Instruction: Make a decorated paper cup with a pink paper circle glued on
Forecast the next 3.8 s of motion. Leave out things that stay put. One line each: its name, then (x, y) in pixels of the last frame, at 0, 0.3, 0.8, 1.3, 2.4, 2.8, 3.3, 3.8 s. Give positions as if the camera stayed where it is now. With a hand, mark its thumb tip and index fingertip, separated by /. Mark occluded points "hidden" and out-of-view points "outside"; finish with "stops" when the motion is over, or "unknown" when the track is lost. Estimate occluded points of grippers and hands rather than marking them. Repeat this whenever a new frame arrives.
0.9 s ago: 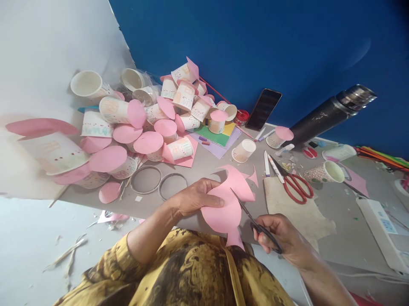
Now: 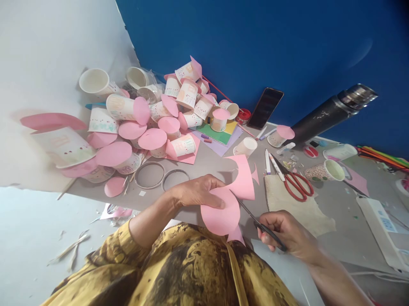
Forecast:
pink paper circle: (220, 212) (222, 207) (223, 203) (223, 203) (217, 208) (216, 208) (220, 196) (237, 179)
black-handled scissors: (259, 224) (261, 224) (259, 222) (259, 222) (256, 224) (256, 224) (256, 205) (259, 189)
large curved pink paper offcut: (243, 181) (248, 179) (246, 178) (247, 177) (255, 184) (255, 184) (237, 155) (188, 156)
left hand: (230, 209)/(230, 207) (230, 205)/(229, 202) (228, 191)/(227, 194) (230, 194)/(228, 196) (228, 201)/(222, 204) (227, 202)/(220, 204) (228, 188)/(225, 191) (233, 171)/(234, 174)
right hand: (257, 236)/(265, 243) (260, 235)/(265, 243) (259, 231)/(264, 241) (260, 232)/(257, 239) (256, 235)/(263, 245) (253, 235)/(260, 244) (248, 210)/(264, 221) (257, 196)/(264, 200)

